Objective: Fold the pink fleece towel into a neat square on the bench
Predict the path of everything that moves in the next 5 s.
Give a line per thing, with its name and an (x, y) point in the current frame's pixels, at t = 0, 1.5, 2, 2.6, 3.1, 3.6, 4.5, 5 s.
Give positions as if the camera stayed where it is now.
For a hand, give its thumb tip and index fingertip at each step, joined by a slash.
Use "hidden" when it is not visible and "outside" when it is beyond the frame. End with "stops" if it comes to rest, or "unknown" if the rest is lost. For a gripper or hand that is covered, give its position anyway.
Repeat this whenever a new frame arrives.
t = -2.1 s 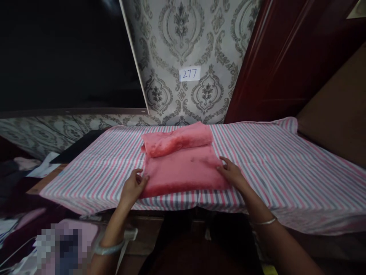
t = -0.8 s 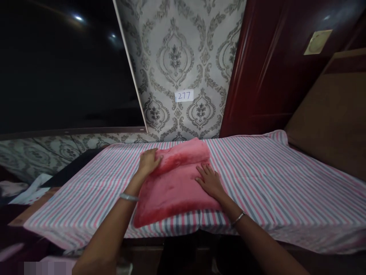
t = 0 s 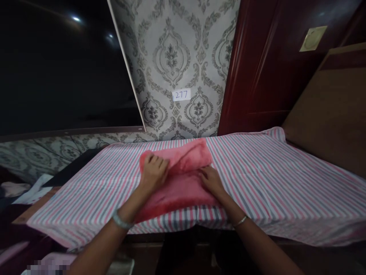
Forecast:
left hand: (167, 166)/(168, 163) (144, 172)/(141, 170) (153, 154)/(151, 153) (153, 156)/(150, 154) (150, 173)/(144, 166) (150, 179)/(140, 173) (141, 196)/(141, 200) (145, 203)/(146, 197)
right hand: (200, 174)/(196, 170) (211, 165)/(210, 163) (198, 150)/(201, 147) (203, 152)/(204, 152) (214, 174)/(215, 166) (216, 179)/(217, 173) (220, 182)/(221, 182) (224, 189)/(225, 187)

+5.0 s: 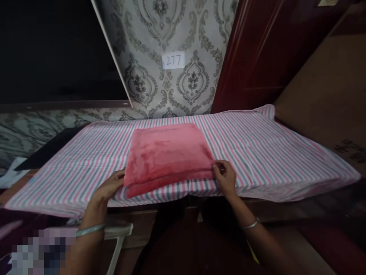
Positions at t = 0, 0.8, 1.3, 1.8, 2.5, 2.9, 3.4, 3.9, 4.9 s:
left hand: (135, 182)/(137, 176) (124, 176)/(130, 171) (127, 173)/(129, 169) (129, 160)/(129, 168) (138, 144)/(138, 139) (136, 149)/(134, 144) (144, 133)/(142, 125) (161, 143)/(153, 136) (156, 141)/(150, 136)
right hand: (214, 165)/(215, 163) (220, 163)/(220, 164) (215, 158)/(215, 161) (210, 152)/(208, 155) (195, 133)/(197, 135) (200, 134)/(200, 136) (180, 130)/(181, 122) (181, 134)/(184, 131) (180, 132)/(181, 132)

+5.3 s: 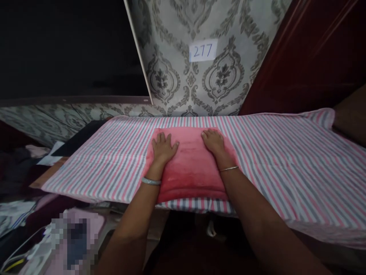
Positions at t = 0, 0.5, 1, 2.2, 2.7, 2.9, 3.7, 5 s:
left hand: (176, 142)/(169, 135) (178, 143)/(171, 135) (177, 142)/(171, 135) (186, 175)/(185, 159) (196, 193)/(196, 175) (196, 192)/(196, 175) (177, 170)/(171, 156) (178, 173)/(169, 158)
right hand: (203, 134)/(203, 133) (205, 133)/(203, 135) (200, 143)/(200, 137) (196, 174)/(190, 162) (189, 166)/(181, 157) (189, 165)/(181, 156) (204, 151)/(205, 140) (159, 150)/(155, 142)

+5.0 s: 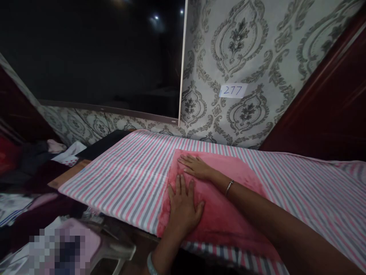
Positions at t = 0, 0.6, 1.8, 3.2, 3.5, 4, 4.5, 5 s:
left hand: (200, 201)/(192, 181) (200, 198)/(192, 180) (221, 227)/(226, 204) (255, 249)/(262, 224) (259, 251)/(265, 225) (198, 207)/(192, 187) (191, 229)/(186, 201) (169, 220)/(177, 199)
right hand: (182, 170)/(177, 161) (181, 157)/(180, 151) (205, 159)/(202, 153) (232, 162)/(229, 156) (245, 195)/(240, 180) (248, 203)/(240, 188) (258, 240)/(256, 208) (269, 239)/(261, 210)

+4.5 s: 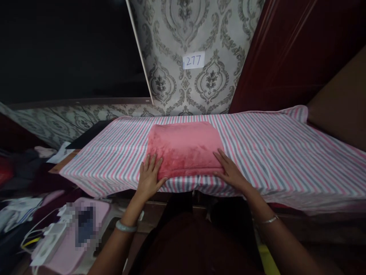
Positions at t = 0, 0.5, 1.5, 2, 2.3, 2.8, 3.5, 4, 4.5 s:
pink fleece towel: (184, 149) (184, 150) (194, 150) stops
left hand: (167, 176)/(162, 159) (151, 174)/(155, 159) (160, 110)/(157, 105) (182, 136)/(178, 129) (182, 136)/(178, 129) (199, 165)/(200, 151) (199, 172)/(203, 157) (197, 169)/(198, 154) (183, 171)/(185, 155)
right hand: (212, 171)/(212, 153) (221, 169)/(215, 153) unknown

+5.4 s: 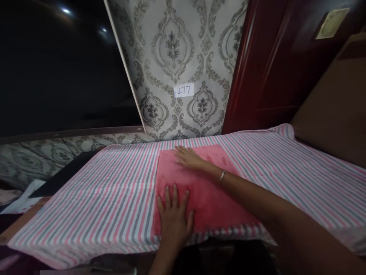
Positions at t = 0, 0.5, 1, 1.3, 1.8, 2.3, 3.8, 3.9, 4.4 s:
left hand: (187, 210)/(187, 191) (247, 224)/(248, 199) (250, 231)/(248, 203) (253, 230)/(250, 203) (236, 212)/(233, 195) (190, 198)/(184, 181) (186, 179)/(184, 168) (183, 177)/(181, 166) (177, 203)/(172, 186)
right hand: (174, 162)/(171, 151) (209, 171)/(202, 161) (204, 153)/(200, 149) (204, 154)/(202, 148) (221, 175)/(216, 163) (215, 192)/(212, 176) (239, 196)/(238, 178) (228, 198)/(225, 179) (172, 218)/(164, 199)

